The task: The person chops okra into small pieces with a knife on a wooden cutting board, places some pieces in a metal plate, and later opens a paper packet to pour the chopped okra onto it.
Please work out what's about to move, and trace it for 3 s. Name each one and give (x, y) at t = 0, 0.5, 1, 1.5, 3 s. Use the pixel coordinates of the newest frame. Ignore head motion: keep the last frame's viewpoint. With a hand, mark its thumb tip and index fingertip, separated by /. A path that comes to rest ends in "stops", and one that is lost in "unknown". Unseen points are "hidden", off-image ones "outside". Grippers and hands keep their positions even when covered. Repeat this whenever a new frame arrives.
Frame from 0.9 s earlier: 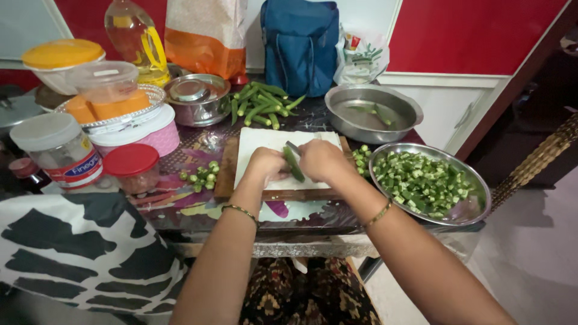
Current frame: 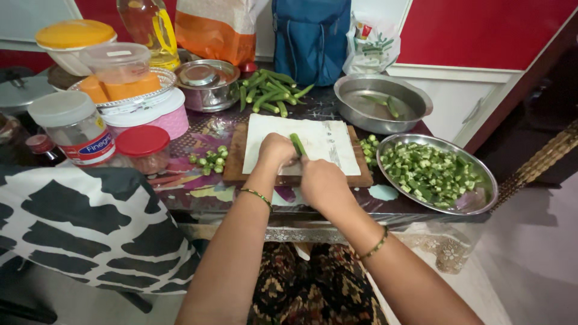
orange-handled knife: (304, 160) (307, 158) (307, 158) (308, 162) (322, 137)
right hand: (312, 174)/(308, 165) (318, 168)/(309, 156) (320, 176)/(312, 158) (318, 181)/(313, 166) (306, 161)/(311, 161)

